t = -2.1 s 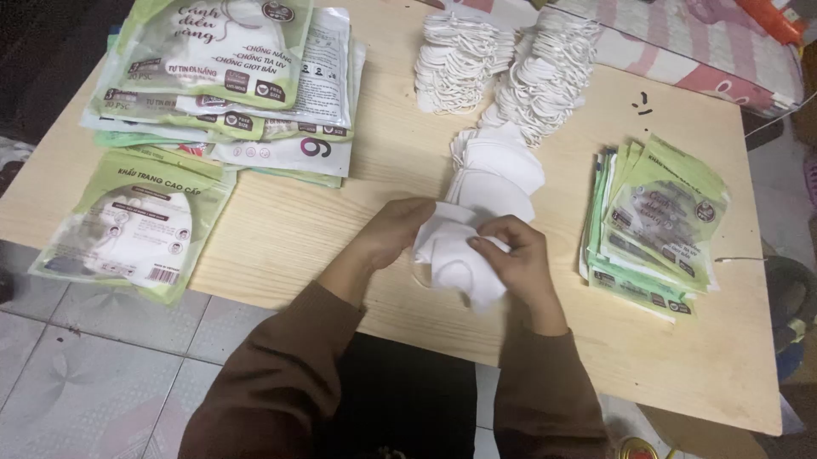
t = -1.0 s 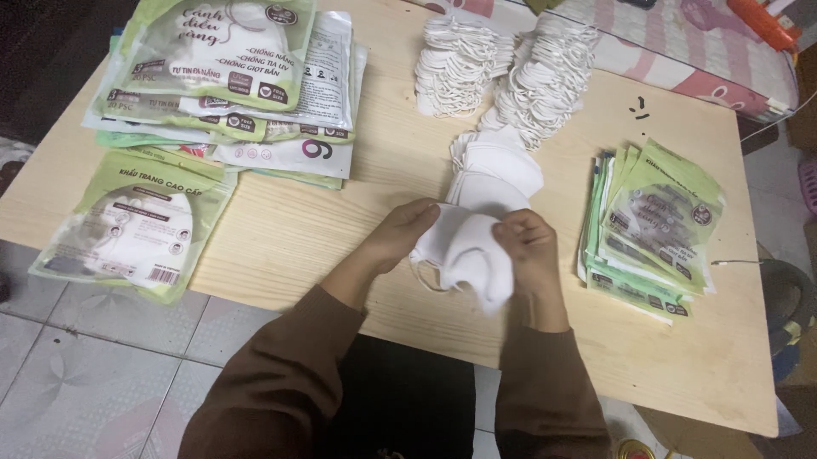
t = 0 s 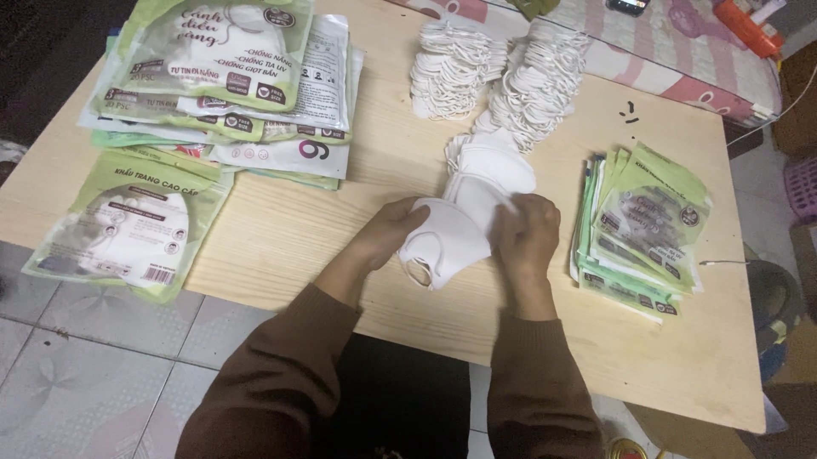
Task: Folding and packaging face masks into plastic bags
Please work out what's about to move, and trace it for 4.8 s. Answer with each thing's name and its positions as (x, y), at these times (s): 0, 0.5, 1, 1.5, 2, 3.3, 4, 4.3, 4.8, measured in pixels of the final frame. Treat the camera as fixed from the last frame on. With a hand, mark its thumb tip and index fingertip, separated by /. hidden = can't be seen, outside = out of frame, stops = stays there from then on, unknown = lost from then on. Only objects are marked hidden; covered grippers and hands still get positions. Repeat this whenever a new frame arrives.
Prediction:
white face mask: (483, 203) (515, 231) (451, 236) hidden hidden hidden hidden hidden hidden
white face mask: hidden hidden (483, 195) (481, 198) (491, 222) hidden hidden hidden hidden
white face mask: hidden hidden hidden hidden hidden (484, 200) (483, 234) (451, 231) hidden
right hand: (502, 208)/(514, 200) (527, 209)/(525, 208) (460, 223)/(468, 221) (498, 219)/(514, 204) (521, 204)/(529, 209) (510, 209)/(521, 210) (510, 215)/(510, 202) (485, 217)/(485, 206) (516, 211)/(523, 207)

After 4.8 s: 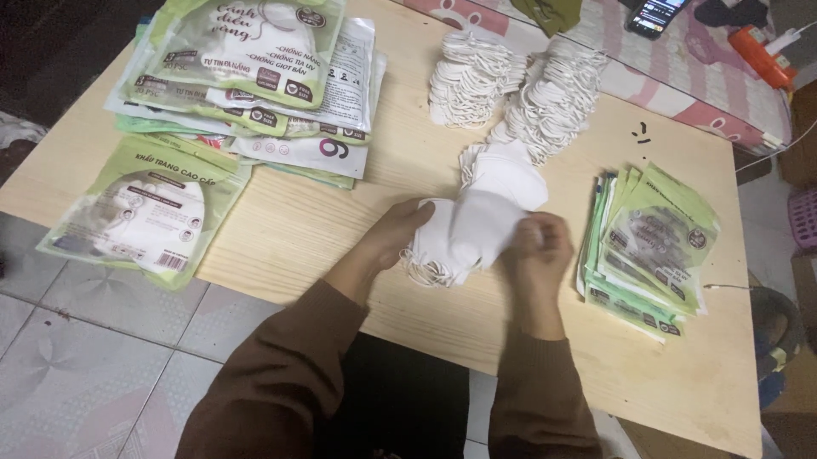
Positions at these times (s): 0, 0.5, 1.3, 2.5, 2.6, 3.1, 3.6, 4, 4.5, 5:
white face mask: hidden (505, 184) (542, 216) hidden hidden hidden hidden hidden hidden hidden
white face mask: hidden hidden (500, 172) (510, 183) (531, 186) (463, 223) hidden hidden hidden hidden
white face mask: hidden hidden hidden hidden hidden (503, 176) (502, 180) (502, 183) (506, 231) hidden
left hand: (437, 202)/(439, 203) (429, 197)/(438, 202) (443, 217)/(445, 209) (442, 229)/(446, 208) (440, 225)/(443, 205) (427, 193)/(432, 184) (439, 221)/(443, 202) (439, 224)/(443, 203) (439, 211)/(442, 199) (428, 207)/(419, 174)
right hand: (528, 221)/(535, 218) (483, 229)/(484, 226) (579, 219)/(585, 224) (522, 196)/(538, 192) (540, 197)/(564, 196) (475, 224)/(489, 215) (509, 195)/(543, 173) (507, 200)/(523, 189) (511, 224)/(517, 220) (495, 238)/(489, 213)

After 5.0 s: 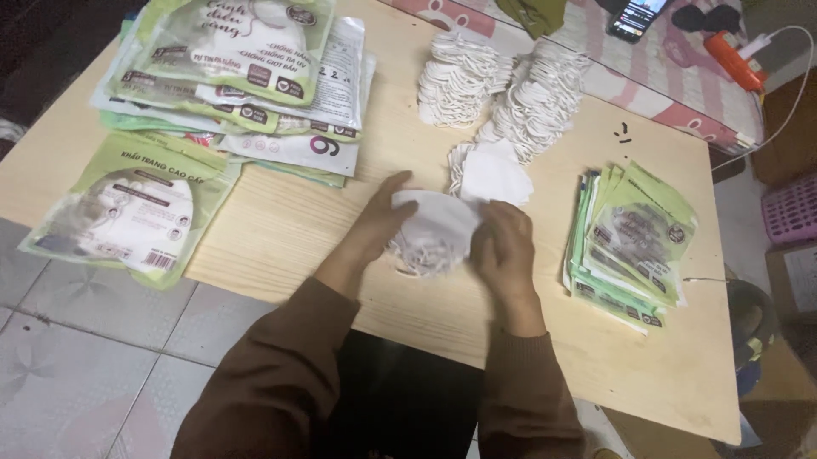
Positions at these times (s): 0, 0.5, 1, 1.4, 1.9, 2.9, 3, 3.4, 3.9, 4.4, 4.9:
stack of white face masks: (433, 232) (443, 226) (443, 234) (445, 242) (441, 255) (419, 248) stops
left hand: (418, 205)/(409, 173) (407, 175)/(432, 190) (413, 189)/(434, 189) (425, 199)/(434, 215) (443, 240)/(448, 217) (412, 186)/(425, 203) (409, 183)/(426, 203) (410, 183)/(426, 201) (416, 182)/(424, 199) stops
right hand: (485, 236)/(478, 211) (454, 253)/(457, 221) (439, 253)/(445, 232) (461, 237)/(463, 217) (465, 247)/(482, 202) (437, 255)/(438, 234) (438, 252)/(438, 233) (444, 242)/(438, 232) (447, 242)/(459, 207) (437, 248)/(437, 224) (446, 241)/(438, 219)

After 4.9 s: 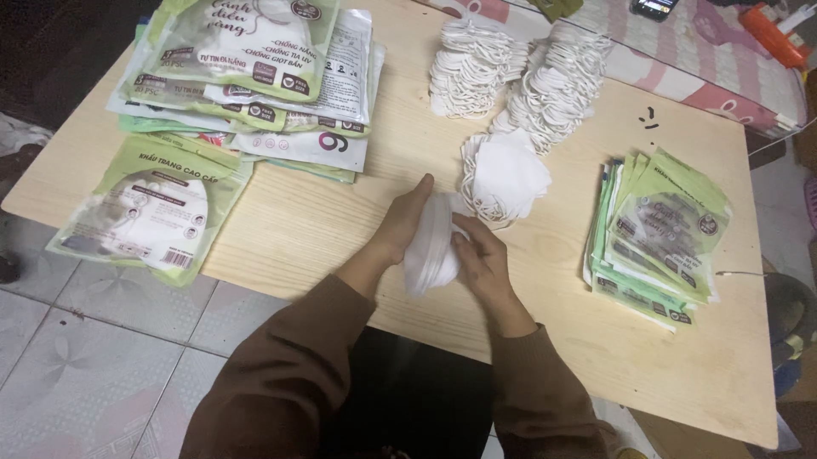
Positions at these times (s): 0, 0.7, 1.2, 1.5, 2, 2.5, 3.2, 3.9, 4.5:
right hand: (458, 235)/(449, 212) (458, 238)/(450, 217) (448, 240)/(447, 215) (452, 237)/(454, 217) (439, 248)/(445, 217) (448, 239)/(447, 211) (450, 238)/(445, 212) (456, 239)/(449, 211) (442, 247)/(449, 215)

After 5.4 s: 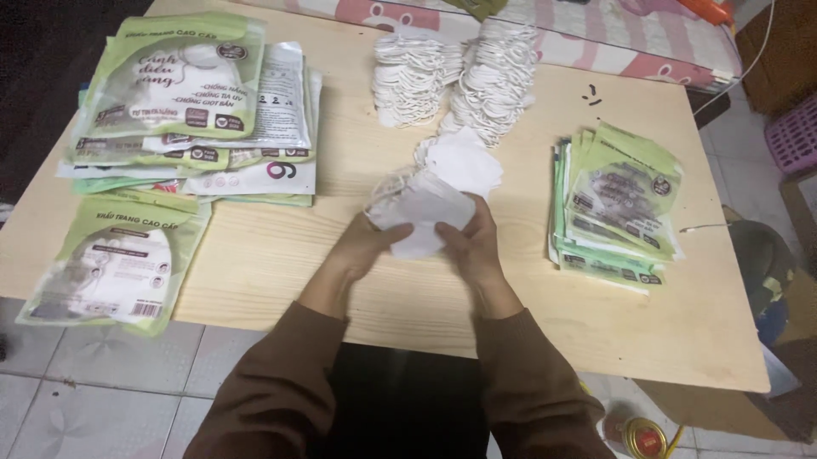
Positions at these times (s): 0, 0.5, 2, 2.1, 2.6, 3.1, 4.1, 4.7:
stack of white face masks: (419, 212) (414, 212) (407, 231) (410, 230) (493, 265) (562, 163) (512, 263) (510, 276)
green plastic mask bag: (625, 191) (625, 191) (668, 202) (681, 216) (414, 205) (310, 239) (347, 282) (335, 274)
green plastic mask bag: hidden hidden (672, 215) (692, 226) (489, 246) (579, 227) (584, 253) (584, 253)
left hand: (415, 234)/(406, 206) (409, 229)/(384, 167) (617, 237)/(628, 224) (610, 228)/(631, 211) (346, 230)/(356, 224) (267, 277)/(276, 269) (406, 310)/(392, 277) (379, 291)/(379, 277)
right hand: (437, 225)/(456, 193) (414, 233)/(433, 190) (419, 239)/(419, 218) (424, 239)/(423, 214) (427, 236)/(430, 203) (517, 213)/(528, 176) (515, 276)/(522, 261) (507, 286)/(525, 265)

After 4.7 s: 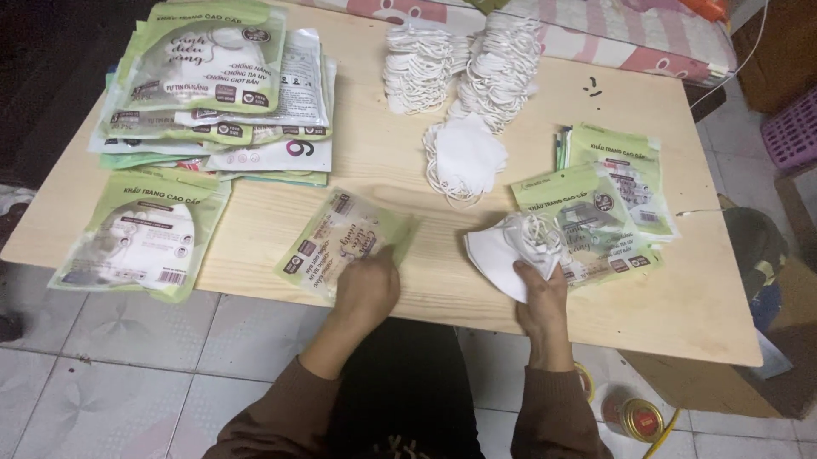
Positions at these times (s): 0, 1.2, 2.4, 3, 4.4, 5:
stack of white face masks: (513, 252) (433, 266) (404, 270) (399, 267) (385, 285) (394, 289)
green plastic mask bag: (347, 246) (358, 252) (342, 264) (329, 268) (406, 288) (391, 279)
left hand: (389, 264)/(388, 252) (413, 274)/(409, 256) (389, 270)/(390, 260) (345, 254)/(347, 241) (360, 290)/(352, 261) (386, 317)/(401, 288)
right hand: (510, 261)/(528, 242) (439, 275)/(444, 250) (418, 278)/(415, 271) (397, 273)/(395, 261) (451, 246)/(445, 239) (436, 243)/(422, 227)

